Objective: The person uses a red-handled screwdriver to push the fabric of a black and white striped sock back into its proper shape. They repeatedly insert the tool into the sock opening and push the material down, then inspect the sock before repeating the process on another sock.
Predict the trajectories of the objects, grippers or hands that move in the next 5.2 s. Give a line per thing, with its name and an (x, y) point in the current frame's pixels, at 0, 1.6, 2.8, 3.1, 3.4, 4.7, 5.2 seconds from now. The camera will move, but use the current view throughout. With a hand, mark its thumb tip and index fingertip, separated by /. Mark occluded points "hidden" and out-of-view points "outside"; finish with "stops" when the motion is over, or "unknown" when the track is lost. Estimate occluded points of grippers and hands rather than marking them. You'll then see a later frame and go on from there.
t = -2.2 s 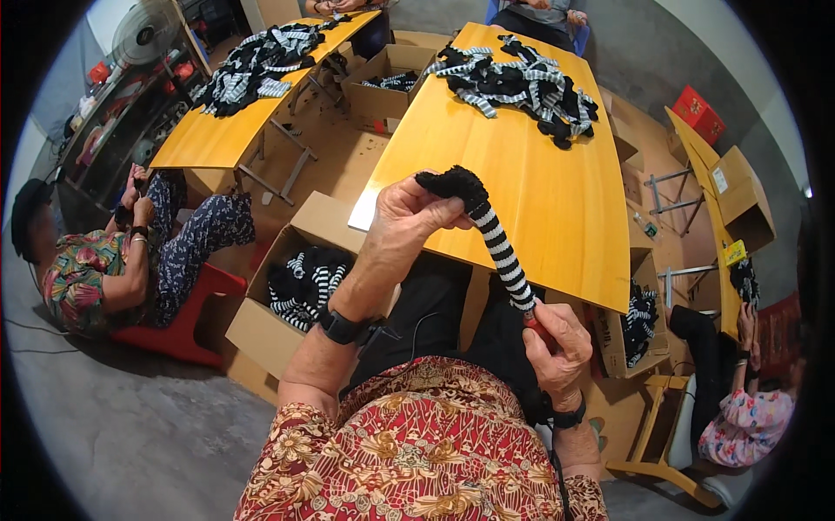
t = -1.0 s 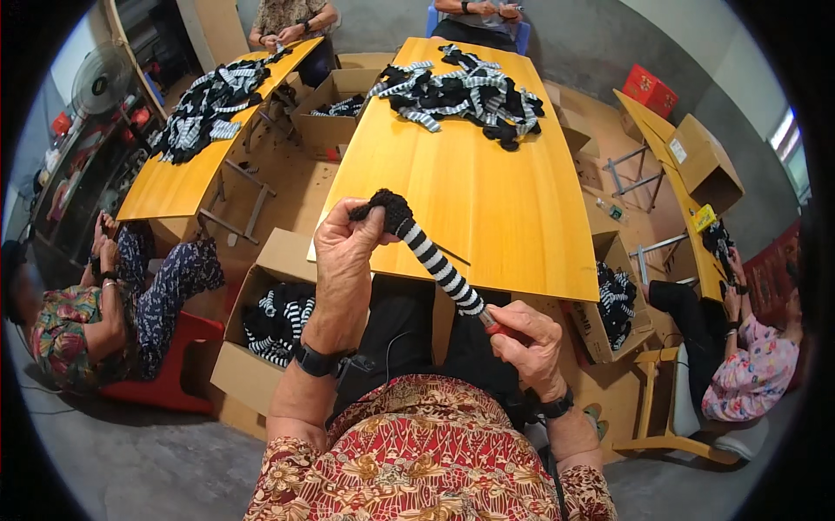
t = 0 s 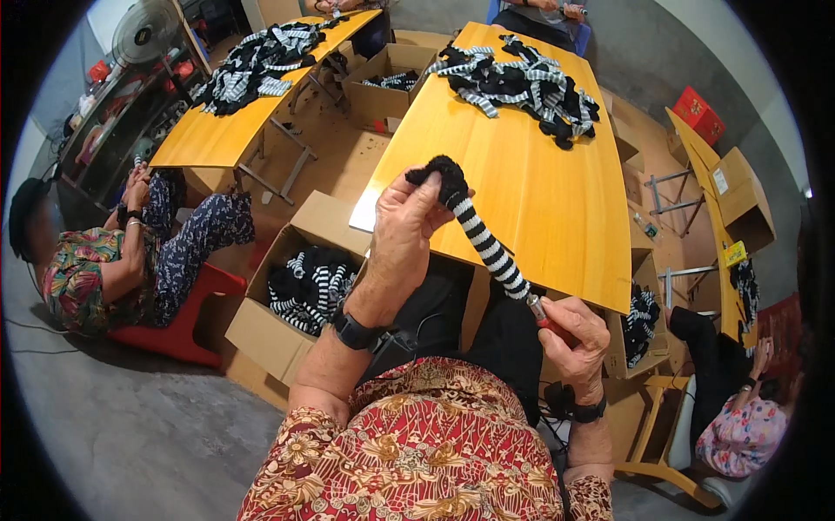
black and white striped sock: (471, 223) (456, 217) (468, 205) (466, 214) (472, 195) (458, 216) (454, 197)
red-handled screwdriver: (538, 310) (512, 303) (507, 305) (525, 313) (507, 305) (515, 306) (533, 231)
left hand: (432, 178)/(446, 171) (421, 173)/(436, 168) (446, 180)/(440, 176) (430, 170)/(428, 138) (443, 167)/(421, 123) (416, 203)/(418, 179) (415, 193)/(415, 178)
right hand: (545, 331)/(545, 302) (531, 317)/(514, 289) (511, 311)/(514, 287) (529, 312)/(530, 290) (511, 313)/(517, 285) (529, 315)/(526, 286) (549, 264)/(550, 247)

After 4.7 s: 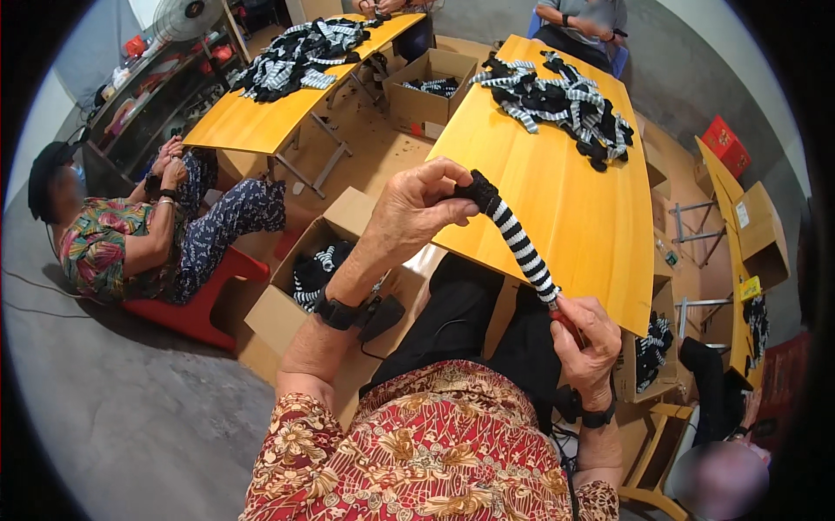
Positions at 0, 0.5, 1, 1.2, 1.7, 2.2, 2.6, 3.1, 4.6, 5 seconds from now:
black and white striped sock: (506, 224) (503, 206) (539, 224) (556, 252) (552, 254) (534, 269) (495, 272) (456, 229) (501, 212) (512, 242)
red-handled screwdriver: (557, 313) (566, 247) (560, 257) (564, 250) stops
thin dark metal rod: (503, 223) (503, 223) (503, 223) (503, 223) (503, 223) (503, 223) (503, 223) (517, 225) (552, 277) hidden
left hand: (468, 207)/(471, 184) (467, 197)/(468, 183) (507, 216)/(507, 196) (529, 240)/(534, 222) (545, 239)/(541, 223) (520, 233)/(521, 224) (495, 230)/(500, 222) (447, 190)/(452, 186) (499, 195)/(508, 192) (515, 236)/(516, 219)
right hand: (560, 326)/(562, 298) (577, 280)/(580, 264) (579, 278)/(582, 263) (578, 247)/(579, 226) (557, 255)/(561, 245) (569, 260)/(573, 249) (534, 261)/(540, 250) (528, 262)/(524, 247) (535, 308)/(538, 284) (540, 310)/(540, 283)

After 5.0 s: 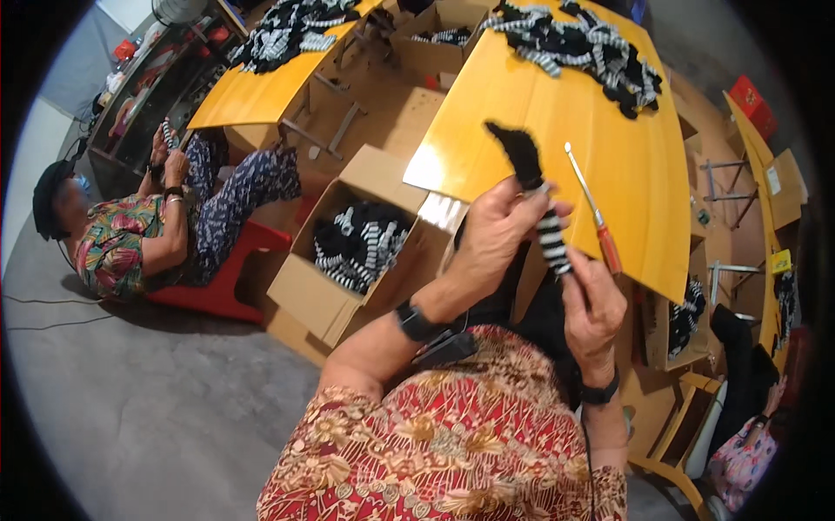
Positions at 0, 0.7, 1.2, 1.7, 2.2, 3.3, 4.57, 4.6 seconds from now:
black and white striped sock: (539, 198) (561, 199) (551, 203) (556, 208) (551, 189) (547, 206) (530, 189) (532, 186)
left hand: (541, 191)/(542, 170) (515, 172)/(518, 170) (505, 171)/(511, 134) (499, 160)/(509, 157) (504, 142)/(510, 122) (482, 143)/(502, 140) (508, 148)/(515, 155) (516, 153)/(521, 165)
right hand: (572, 276)/(572, 245) (583, 289)/(589, 260) (590, 289)/(592, 258) (589, 295)/(591, 262) (575, 279)/(580, 247) (595, 287)/(589, 255) (554, 277)/(558, 241) (552, 274)/(557, 239)

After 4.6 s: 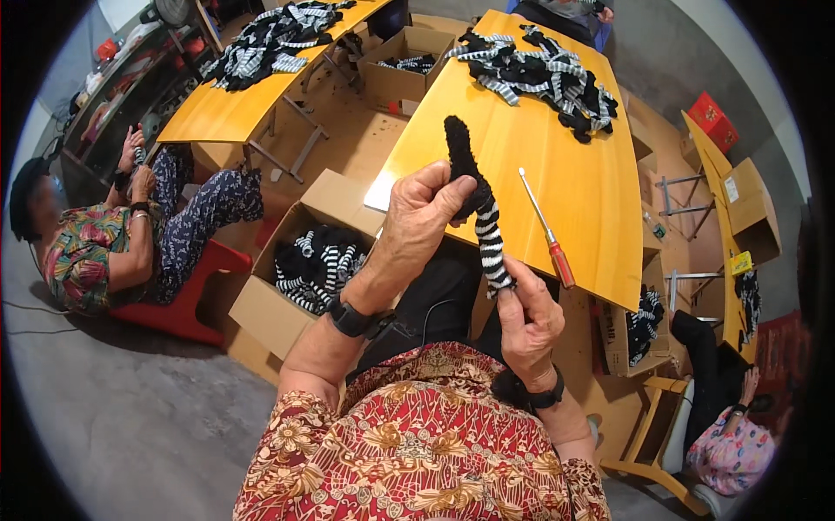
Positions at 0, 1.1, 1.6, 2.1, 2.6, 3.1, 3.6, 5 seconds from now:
black and white striped sock: (485, 211) (437, 204) (481, 207) (343, 218) hidden hidden hidden hidden
black and white striped sock: hidden hidden hidden hidden (605, 108) (602, 116) (597, 142) (521, 226)
left hand: (471, 182)/(476, 192) (433, 169)/(436, 167) (477, 217)/(479, 191) (340, 182)/(345, 180) (311, 228)/(306, 224) (315, 208)/(315, 206) (392, 180)/(397, 172) (511, 222)/(516, 204)
right hand: (505, 290)/(509, 258) (502, 215)/(507, 200) (504, 193)/(500, 202) (581, 165)/(575, 164) (599, 134)/(597, 129) (595, 142)/(591, 136) (602, 133)/(597, 133) (508, 253)/(520, 238)

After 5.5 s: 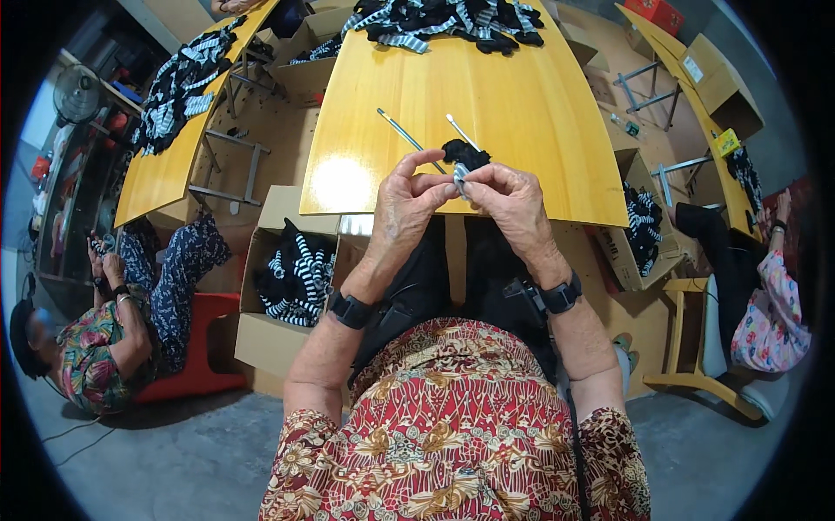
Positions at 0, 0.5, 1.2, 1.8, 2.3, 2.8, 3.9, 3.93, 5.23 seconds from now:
black and white striped sock: (462, 167) (461, 166) (467, 166) (468, 171) (470, 172) (467, 178) (445, 183) (445, 181) (451, 173)
left hand: (457, 186)/(445, 156) (459, 185)/(458, 182) (470, 178)/(468, 178) (488, 185)/(486, 185) (480, 188)/(467, 194) (449, 189)/(451, 186) (439, 180)/(429, 188) (439, 180)/(428, 187) (438, 170)/(430, 175)
right hand: (468, 184)/(466, 185) (470, 184)/(469, 188) (482, 181)/(487, 182) (490, 187)/(488, 181) (484, 184)/(477, 180) (465, 196)/(466, 202) (454, 186)/(449, 195) (454, 186)/(451, 195) (465, 173)/(464, 176)

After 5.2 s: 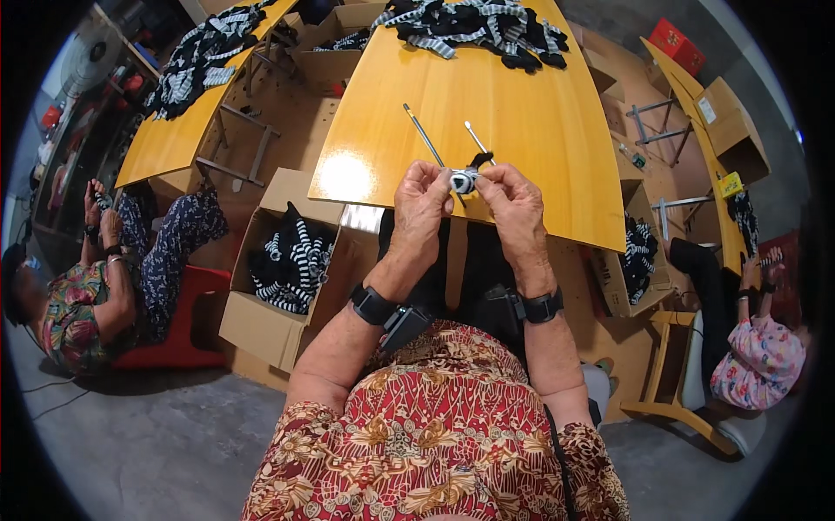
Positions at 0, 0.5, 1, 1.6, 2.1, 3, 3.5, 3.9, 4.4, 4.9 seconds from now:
right hand: (479, 180)/(478, 182) (494, 176)/(493, 177) (486, 180)/(485, 181) (487, 188)/(489, 184) (491, 183)/(496, 183) (472, 176)/(476, 181) (481, 175)/(480, 176) (480, 170)/(479, 172) (477, 159)/(475, 164) (469, 160)/(467, 168)

